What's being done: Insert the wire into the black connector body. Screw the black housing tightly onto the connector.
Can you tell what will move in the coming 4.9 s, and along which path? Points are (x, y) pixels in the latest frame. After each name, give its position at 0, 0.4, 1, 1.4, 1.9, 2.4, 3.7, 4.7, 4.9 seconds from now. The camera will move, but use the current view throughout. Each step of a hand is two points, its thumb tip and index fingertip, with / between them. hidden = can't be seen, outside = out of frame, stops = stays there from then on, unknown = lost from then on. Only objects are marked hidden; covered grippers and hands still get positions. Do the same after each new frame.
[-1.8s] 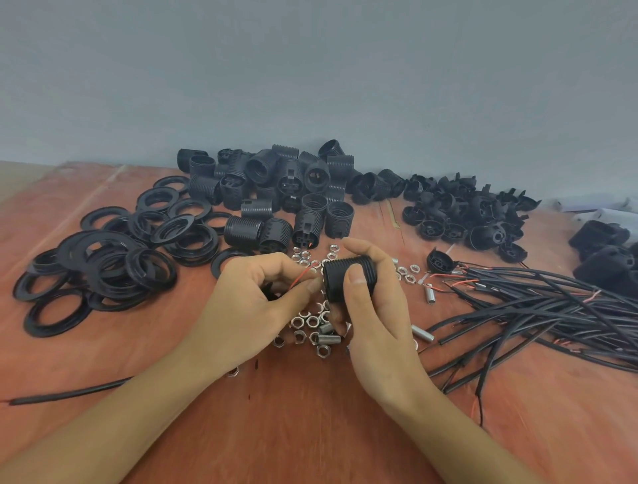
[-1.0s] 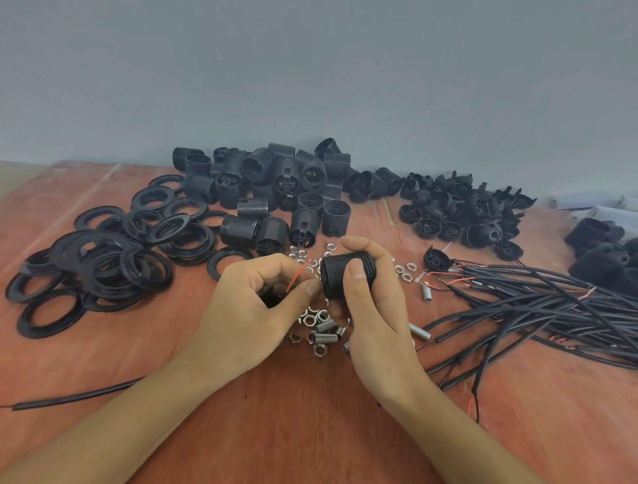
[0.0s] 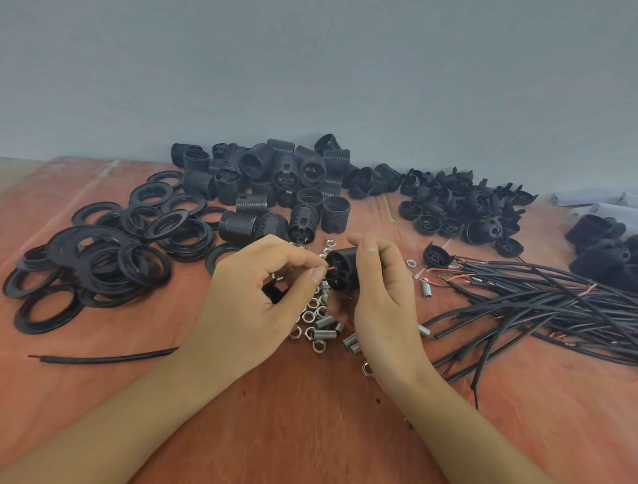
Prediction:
black threaded socket body: (344, 268) (348, 269) (348, 269) (346, 268) (344, 268) (343, 276) (343, 276) (341, 295) (332, 297)
left hand: (320, 268)/(324, 266) (317, 269)/(320, 267) (315, 271)/(317, 273) (312, 270)/(316, 269) (311, 270)/(315, 272) (320, 274)/(323, 276) (326, 273)/(325, 277) (313, 269)/(314, 274) (310, 268)/(312, 273)
right hand: (360, 235)/(337, 243) (355, 242)/(334, 242) (344, 246)/(333, 242) (342, 252)/(333, 241) (338, 250)/(327, 243) (358, 248)/(327, 247) (356, 248)/(333, 250) (320, 259)/(313, 277) (322, 260)/(311, 278)

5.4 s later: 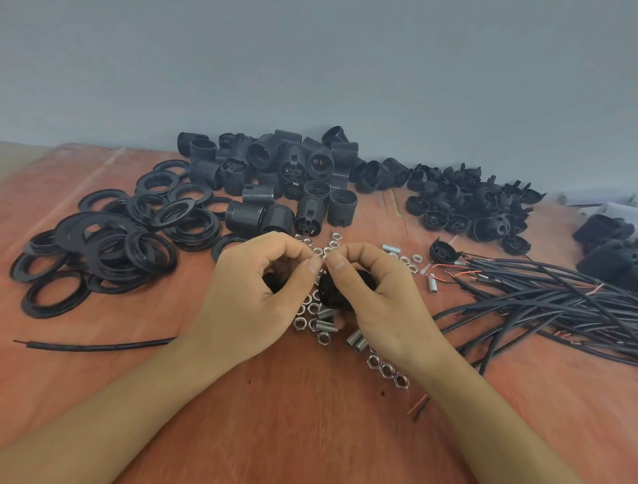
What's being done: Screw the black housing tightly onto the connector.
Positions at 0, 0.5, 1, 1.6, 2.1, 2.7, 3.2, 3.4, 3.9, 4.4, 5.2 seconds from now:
black threaded socket body: (345, 286) (344, 287) (349, 285) (345, 282) (346, 282) (348, 286) (358, 275) (356, 275) (350, 276) (352, 275) (355, 272)
black cap with fitted metal stem: (274, 280) (273, 281) (274, 282) (271, 279) (272, 281) (273, 281) (283, 291) (283, 289) stops
left hand: (316, 257)/(318, 265) (317, 257)/(319, 264) (319, 261)/(320, 268) (313, 256)/(317, 264) (316, 257)/(319, 264) (315, 257)/(321, 264) (325, 267)/(326, 275) (323, 266)/(326, 273) (324, 270)/(324, 278) (321, 270)/(320, 276) (325, 269)/(328, 278)
right hand: (326, 253)/(318, 270) (326, 254)/(322, 272) (329, 251)/(318, 263) (327, 252)/(317, 261) (328, 250)/(319, 264) (332, 250)/(319, 269) (351, 252)/(356, 242) (352, 250)/(353, 242) (347, 248)/(346, 241) (330, 253)/(334, 248) (346, 237)/(338, 256)

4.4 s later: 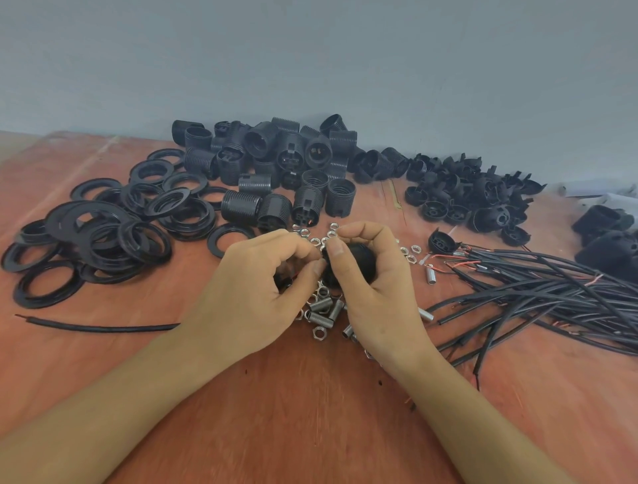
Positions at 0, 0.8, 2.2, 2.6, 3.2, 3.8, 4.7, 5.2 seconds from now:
black threaded socket body: (350, 264) (353, 261) (361, 246) (360, 252) (364, 250) (351, 249) (349, 270) (348, 244)
black two-core cable: (150, 328) (154, 332) (104, 338) (108, 341) (108, 346) (100, 354) (106, 359) (97, 358)
black cap with fitted metal stem: (283, 277) (281, 275) (296, 258) (314, 260) (329, 267) (326, 260) (328, 274) (313, 259)
left hand: (319, 260)/(318, 265) (322, 259)/(326, 268) (330, 287)/(331, 233) (331, 283)/(344, 217) (343, 288)/(355, 229) (336, 272)/(336, 242) (346, 287)/(353, 289) (339, 265)/(340, 244)
right hand: (328, 243)/(331, 237) (343, 226)/(336, 246) (370, 208)/(341, 215) (367, 210)/(345, 212) (374, 210)/(348, 205) (353, 225)/(334, 210) (360, 213)/(368, 267) (387, 201)/(339, 241)

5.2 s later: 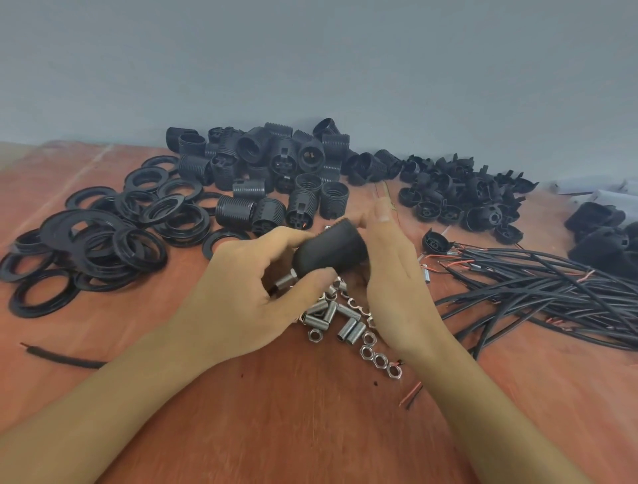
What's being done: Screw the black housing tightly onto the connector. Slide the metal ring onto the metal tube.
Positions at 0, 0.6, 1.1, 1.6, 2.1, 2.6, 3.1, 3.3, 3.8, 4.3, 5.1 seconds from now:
black threaded socket body: (339, 247) (268, 224) (291, 228) (316, 243) (308, 255) (322, 251) (303, 215) (303, 214) (295, 202) (500, 144) (553, 180)
black two-core cable: (92, 364) (52, 356) (66, 344) (84, 334) (64, 340) (75, 334) (67, 333) (68, 333) (59, 337) (332, 295) hidden
black cap with fitted metal stem: (305, 261) (252, 247) (272, 249) (286, 262) (279, 272) (289, 269) (273, 241) (273, 240) (269, 235) (457, 181) hidden
black plastic shade ring: hidden hidden (332, 211) (335, 240) (328, 258) (345, 260) (325, 224) (324, 224) (315, 214) (504, 150) hidden
left hand: (330, 267)/(331, 246) (263, 238)/(272, 218) (293, 253)/(285, 228) (309, 266)/(312, 235) (290, 256)/(290, 282) (308, 287)/(312, 241) (298, 253)/(292, 214) (296, 252)/(290, 214) (298, 251)/(287, 200) (272, 225)/(279, 224) (288, 252)/(292, 258)
right hand: (376, 203)/(331, 243) (249, 279)/(260, 269) (353, 190)/(349, 207) (350, 261)/(347, 219) (339, 287)/(329, 228) (348, 233)/(337, 239) (383, 194)/(352, 273) (369, 199)/(338, 271) (322, 231)/(327, 204) (483, 152)/(460, 163) (543, 205)/(558, 171)

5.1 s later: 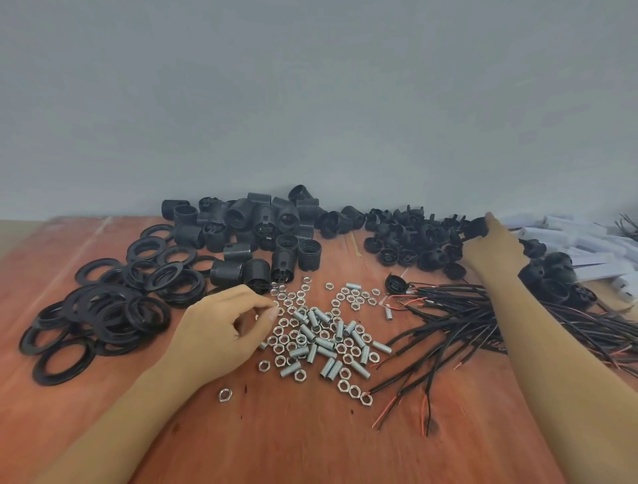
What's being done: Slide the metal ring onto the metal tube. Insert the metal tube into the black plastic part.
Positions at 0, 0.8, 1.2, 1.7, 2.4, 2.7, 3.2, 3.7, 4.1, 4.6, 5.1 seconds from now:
black threaded socket body: (477, 230) (489, 250) stops
threaded metal tube: hidden hidden hidden (260, 302) (284, 305) (282, 310) (278, 311) (272, 309) (273, 303) stops
metal hex nut: hidden hidden hidden (293, 291) (293, 307) (288, 311) (283, 312) (274, 310) (276, 303) (273, 299) (281, 298)
left hand: (273, 309)/(277, 311) (270, 350)/(276, 329) (263, 327)/(276, 312) (263, 318)/(262, 318) (283, 305)/(285, 297) (283, 307)/(284, 309) (274, 299)/(278, 325) (262, 289)/(260, 330) (261, 288)/(257, 324) (263, 286)/(262, 315) (274, 301)/(276, 293)
right hand: (477, 246)/(485, 218) (293, 326)/(302, 307) (292, 310)/(298, 308) (292, 295)/(294, 290) (285, 309)/(285, 294) (282, 313)/(283, 302) (276, 314)/(277, 311) (277, 309)/(276, 316) (280, 302)/(273, 318) (293, 290)/(288, 316) (386, 274)/(390, 267)

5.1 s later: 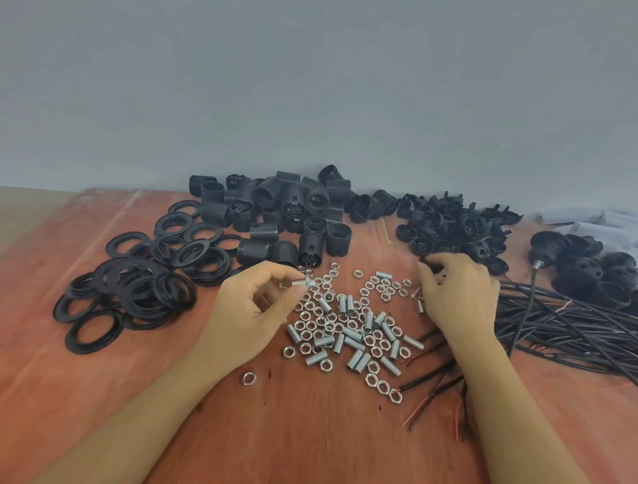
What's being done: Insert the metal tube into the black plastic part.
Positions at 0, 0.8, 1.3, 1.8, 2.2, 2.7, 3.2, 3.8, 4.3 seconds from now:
threaded metal tube: (301, 283) (302, 288) (308, 296) (300, 284) (301, 289) (305, 295) (296, 284) (301, 288) (302, 292)
metal hex nut: (310, 283) (310, 288) (317, 296) (309, 283) (309, 289) (314, 294) (304, 284) (309, 288) (310, 292)
black pronged plastic cap: (433, 267) (324, 288) (332, 296) (333, 276) (321, 289) (327, 298) (315, 290) (320, 290) (322, 295)
left hand: (303, 287)/(305, 278) (305, 289)/(308, 282) (309, 303)/(313, 289) (303, 286)/(305, 278) (302, 294)/(307, 285) (310, 301)/(310, 289) (302, 287)/(302, 278) (304, 294)/(307, 283) (303, 297)/(308, 286)
right hand: (421, 265)/(425, 258) (327, 303)/(332, 262) (344, 267)/(323, 309) (343, 279)/(331, 263) (327, 304)/(325, 265) (336, 268)/(322, 303) (338, 279)/(336, 249) (317, 302)/(334, 241) (325, 285)/(322, 309)

